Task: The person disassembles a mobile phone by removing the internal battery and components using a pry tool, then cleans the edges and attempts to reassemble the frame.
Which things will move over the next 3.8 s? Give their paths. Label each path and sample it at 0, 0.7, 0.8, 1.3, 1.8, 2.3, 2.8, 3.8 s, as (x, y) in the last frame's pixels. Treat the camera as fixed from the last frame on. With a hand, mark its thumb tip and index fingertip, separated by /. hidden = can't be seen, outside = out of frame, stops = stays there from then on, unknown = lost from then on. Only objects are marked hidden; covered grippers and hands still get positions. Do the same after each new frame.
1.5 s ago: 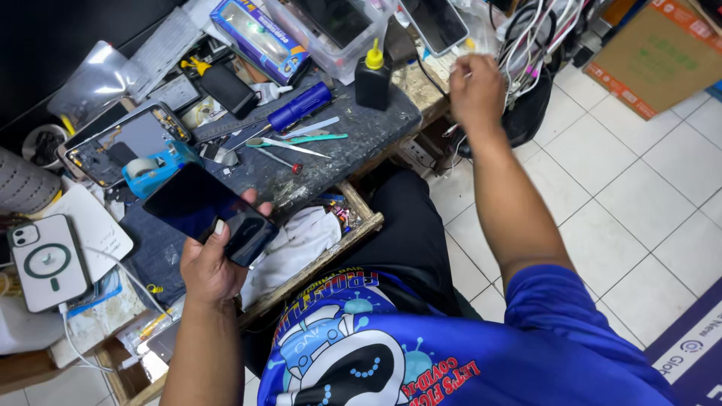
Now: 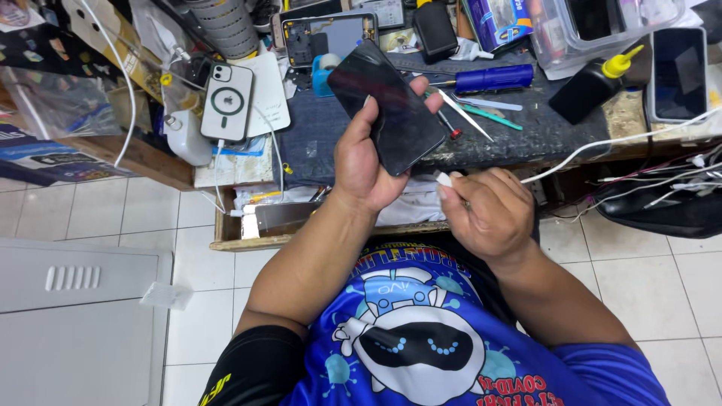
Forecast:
black smartphone with exposed internals: (387, 107) (396, 109) (396, 109) (390, 107) (387, 98) (423, 109) (433, 118) (384, 154)
white charging cable: (581, 150) (596, 155) (595, 154) (594, 157) (594, 164) (594, 168) (602, 168) (595, 148)
left hand: (368, 98)/(410, 79) (373, 96)/(416, 77) (374, 98)/(415, 77) (376, 101)/(413, 77) (378, 104)/(409, 71) (425, 137)/(453, 102) (425, 152)/(419, 100) (403, 173)/(408, 120)
right hand: (445, 185)/(458, 182) (441, 174)/(457, 170) (441, 174)/(456, 170) (441, 176)/(458, 173) (439, 185)/(454, 169) (455, 172)/(446, 162) (454, 165)/(461, 148) (438, 215)/(451, 168)

